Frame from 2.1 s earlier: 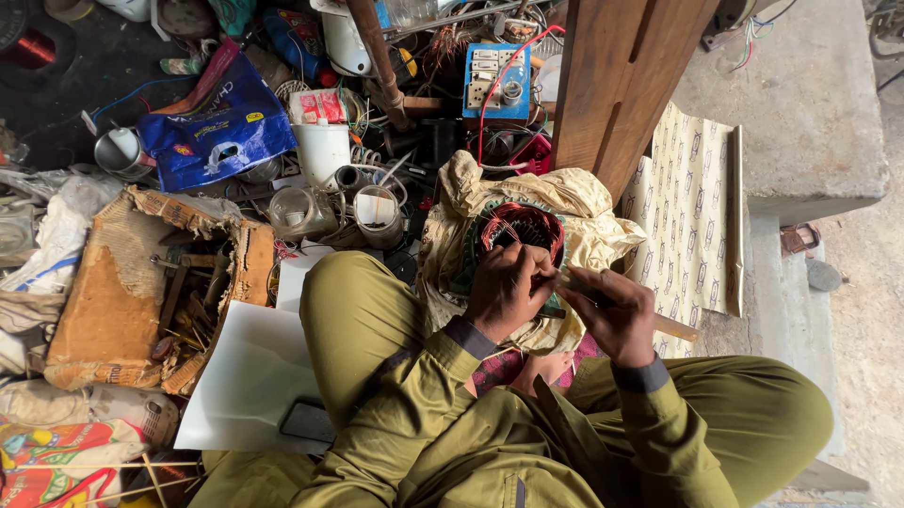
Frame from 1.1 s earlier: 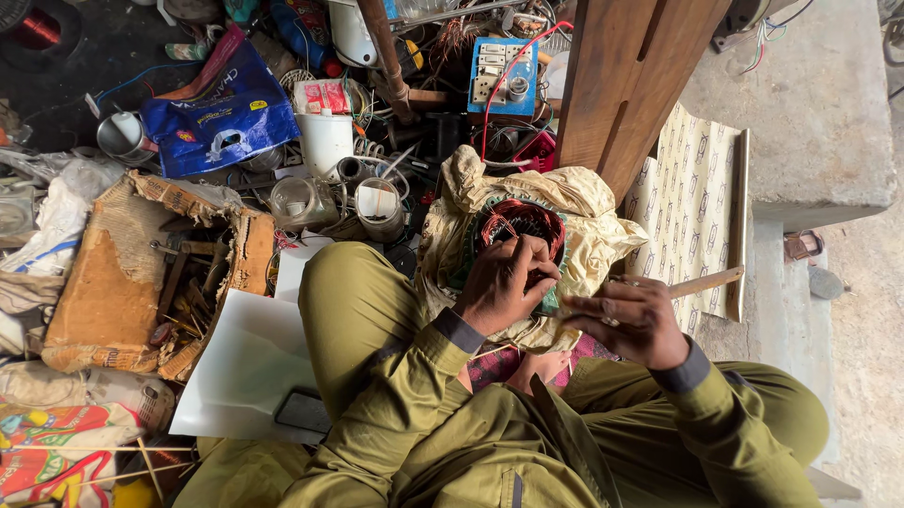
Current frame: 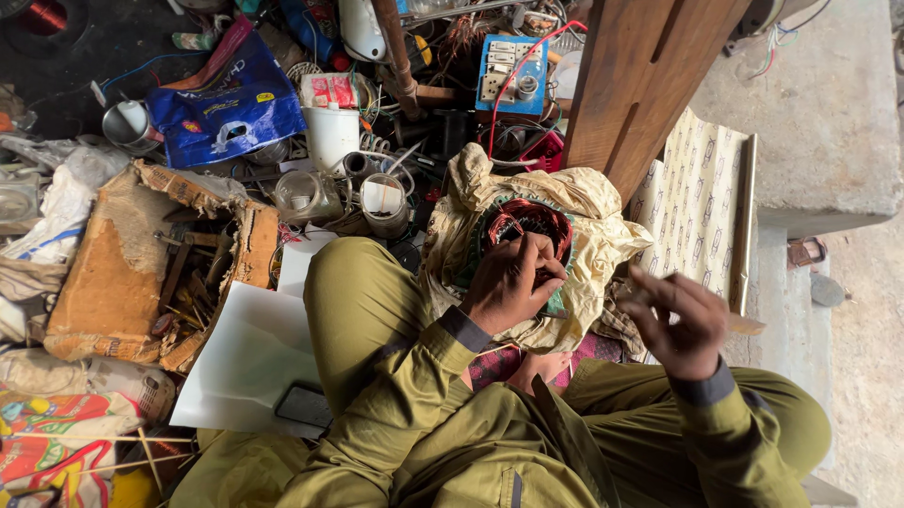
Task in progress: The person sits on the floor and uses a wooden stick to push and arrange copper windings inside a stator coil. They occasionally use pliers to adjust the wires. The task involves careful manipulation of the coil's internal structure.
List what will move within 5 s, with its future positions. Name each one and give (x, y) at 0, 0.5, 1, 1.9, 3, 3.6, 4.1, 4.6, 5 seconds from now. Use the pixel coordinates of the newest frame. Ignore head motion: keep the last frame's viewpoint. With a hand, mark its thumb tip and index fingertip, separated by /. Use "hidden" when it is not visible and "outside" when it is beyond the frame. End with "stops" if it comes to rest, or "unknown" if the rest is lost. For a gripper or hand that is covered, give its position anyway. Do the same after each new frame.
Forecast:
thin flat blade-like stick: (699, 310) (665, 296) (689, 308) (682, 328) (664, 286) (689, 308) (650, 316) (701, 297) (599, 290)
left hand: (559, 281)/(545, 254) (554, 282)/(546, 252) (556, 279)/(545, 252) (561, 282)/(548, 254) (555, 281)/(551, 247) (561, 287)/(551, 256) (557, 281)/(552, 251) (545, 275)/(554, 254) (529, 310)/(532, 296)
right hand: (616, 302)/(629, 267) (561, 291)/(560, 264) (599, 334)/(593, 308) (624, 330)/(640, 291) (561, 291)/(556, 263) (635, 326)/(638, 299) (565, 303)/(568, 272) (641, 236)/(652, 203) (572, 217)/(577, 167)

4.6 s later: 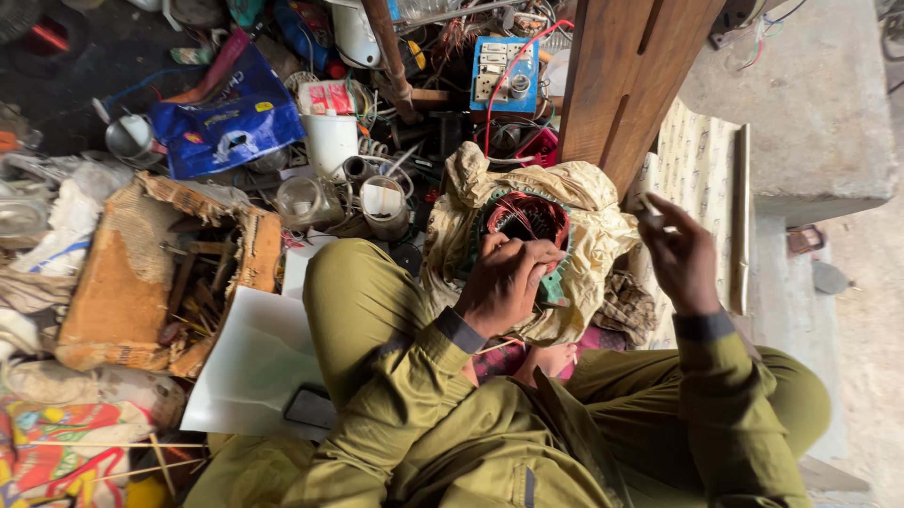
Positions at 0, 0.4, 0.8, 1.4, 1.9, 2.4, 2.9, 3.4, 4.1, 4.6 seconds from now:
thin flat blade-like stick: (699, 282) (599, 281) (574, 210) (581, 207) stops
left hand: (544, 267)/(553, 246) (531, 303)/(533, 289) (545, 291)/(541, 284) (542, 286)/(542, 275) (557, 284)/(562, 265) (550, 276)/(591, 236) (548, 292)/(586, 236) (552, 287)/(585, 236) (561, 287)/(558, 247) (564, 286)/(551, 265)
right hand: (638, 226)/(647, 193) (569, 211)/(572, 162) (572, 220)/(555, 162) (590, 236)/(588, 207) (580, 282)/(577, 263) (582, 286)/(583, 273) (586, 297)/(587, 286) (565, 299)/(565, 282) (574, 298)/(567, 284) (573, 296)/(578, 291)

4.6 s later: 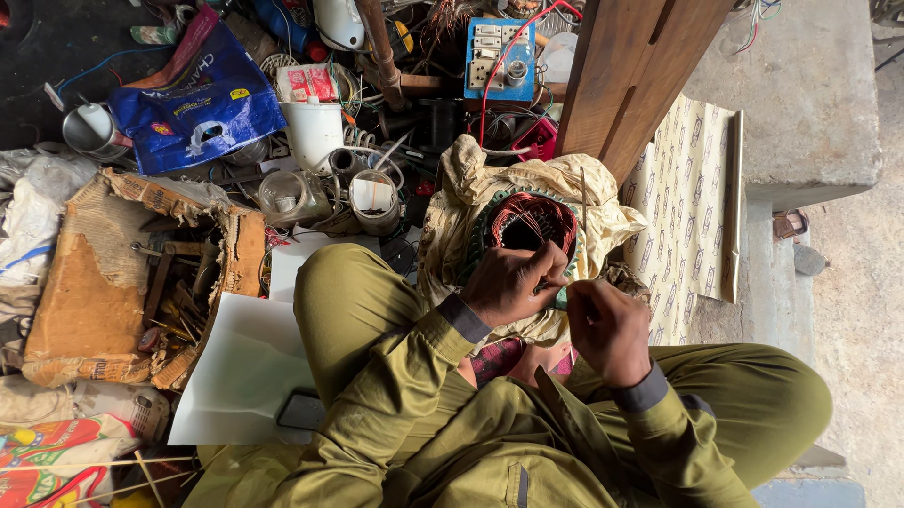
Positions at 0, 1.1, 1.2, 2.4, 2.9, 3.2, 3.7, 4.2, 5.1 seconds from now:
left hand: (565, 284)/(554, 263) (568, 279)/(555, 264) (566, 279)/(554, 264) (565, 276)/(549, 255) (567, 278)/(550, 259) (568, 278)/(550, 262) (567, 281)/(559, 245) (567, 280)/(581, 226) (570, 273)/(562, 251)
right hand: (574, 293)/(579, 288) (576, 304)/(583, 306) (584, 282)/(590, 287) (587, 290)/(584, 272) (587, 291)/(581, 293) (575, 299)/(573, 299) (589, 279)/(588, 285) (599, 286)/(599, 278) (595, 287)/(582, 272)

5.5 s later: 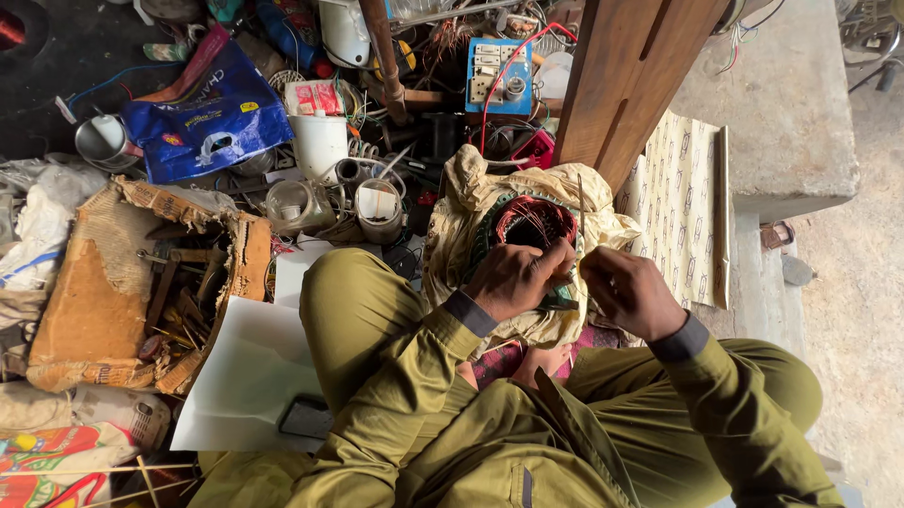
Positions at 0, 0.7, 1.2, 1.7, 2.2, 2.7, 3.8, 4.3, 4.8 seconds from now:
left hand: (567, 271)/(563, 259) (569, 276)/(572, 235) (571, 282)/(577, 267) (567, 281)/(568, 271) (556, 281)/(557, 273) (555, 279)/(561, 255) (563, 277)/(571, 247) (561, 275)/(568, 261) (562, 277)/(559, 271)
right hand: (587, 284)/(586, 273) (599, 295)/(576, 273) (595, 302)/(578, 278) (822, 284)/(807, 268) (613, 335)/(612, 325) (620, 313)/(624, 302) (631, 292)/(645, 280) (627, 303)/(650, 286) (547, 301)/(570, 274)

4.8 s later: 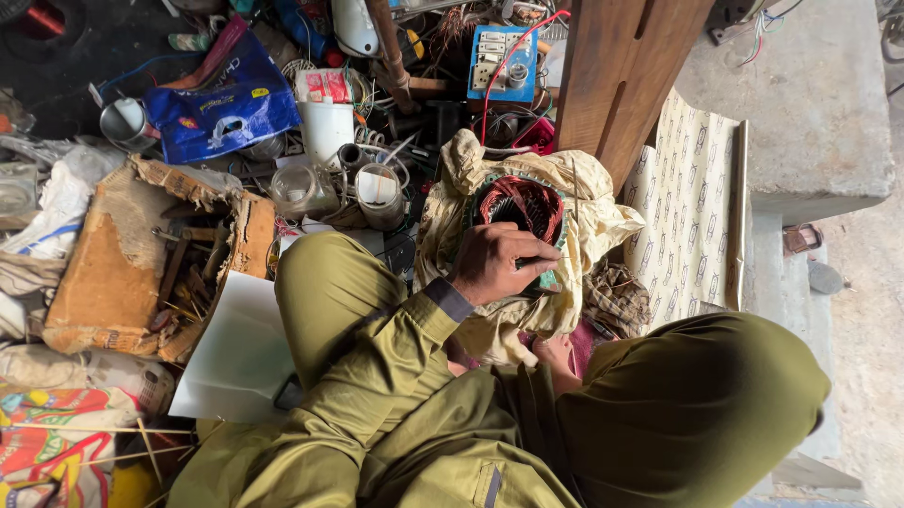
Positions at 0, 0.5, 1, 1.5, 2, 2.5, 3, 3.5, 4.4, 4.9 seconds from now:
red-handled pliers: hidden hidden (829, 330) (782, 265) (641, 263) (640, 320) (645, 272) (638, 319) (637, 286) (655, 333)
left hand: (556, 265)/(553, 259) (546, 265)/(555, 240) (554, 265)/(567, 230) (564, 266)/(570, 228) (566, 265)/(573, 216) (565, 259)/(557, 250) (569, 265)/(554, 244) (566, 262)/(553, 252) (565, 264)/(553, 246) (566, 270)/(566, 251)
right hand: (544, 292)/(570, 267) (522, 287)/(556, 258) (768, 328)/(802, 284) (755, 297)/(781, 267) (670, 271)/(660, 238) (677, 360)/(642, 330) (691, 290)/(653, 256) (674, 362)/(639, 331) (683, 306)/(643, 279) (692, 390)/(652, 351)

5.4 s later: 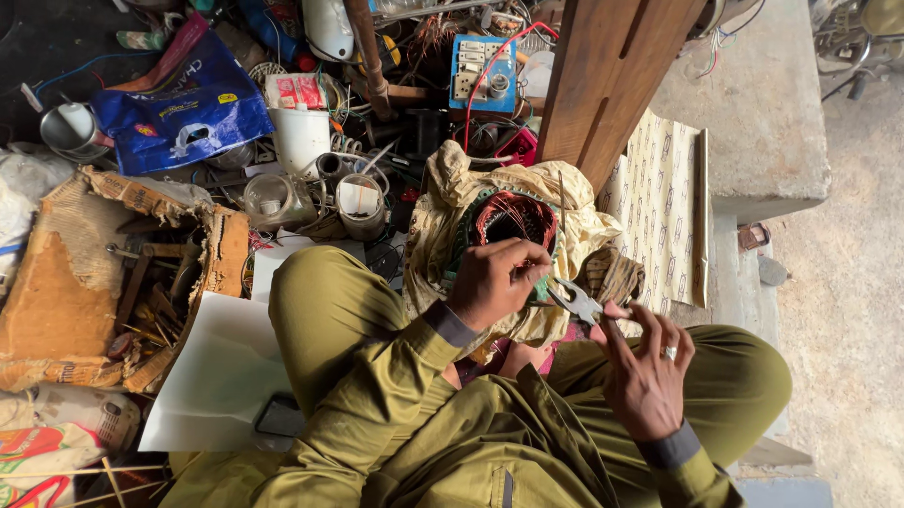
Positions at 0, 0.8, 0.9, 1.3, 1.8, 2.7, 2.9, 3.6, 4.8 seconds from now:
red-handled pliers: (596, 313) (569, 277) (567, 275) (568, 281) (568, 292) (566, 295) (568, 294) (623, 280) (627, 307)
left hand: (547, 265)/(541, 262) (559, 232)/(555, 224) (543, 223)/(540, 218) (517, 257)/(516, 235) (540, 272)/(536, 265) (539, 276)/(536, 268) (540, 274)/(538, 268) (535, 278)/(543, 252) (538, 270)/(542, 275)
right hand: (616, 354)/(604, 311) (595, 297)/(576, 268) (591, 297)/(575, 270) (590, 306)/(572, 279) (578, 334)/(558, 312) (578, 319)/(573, 310) (575, 324)/(567, 314) (618, 318)/(606, 276) (658, 345)/(631, 324)

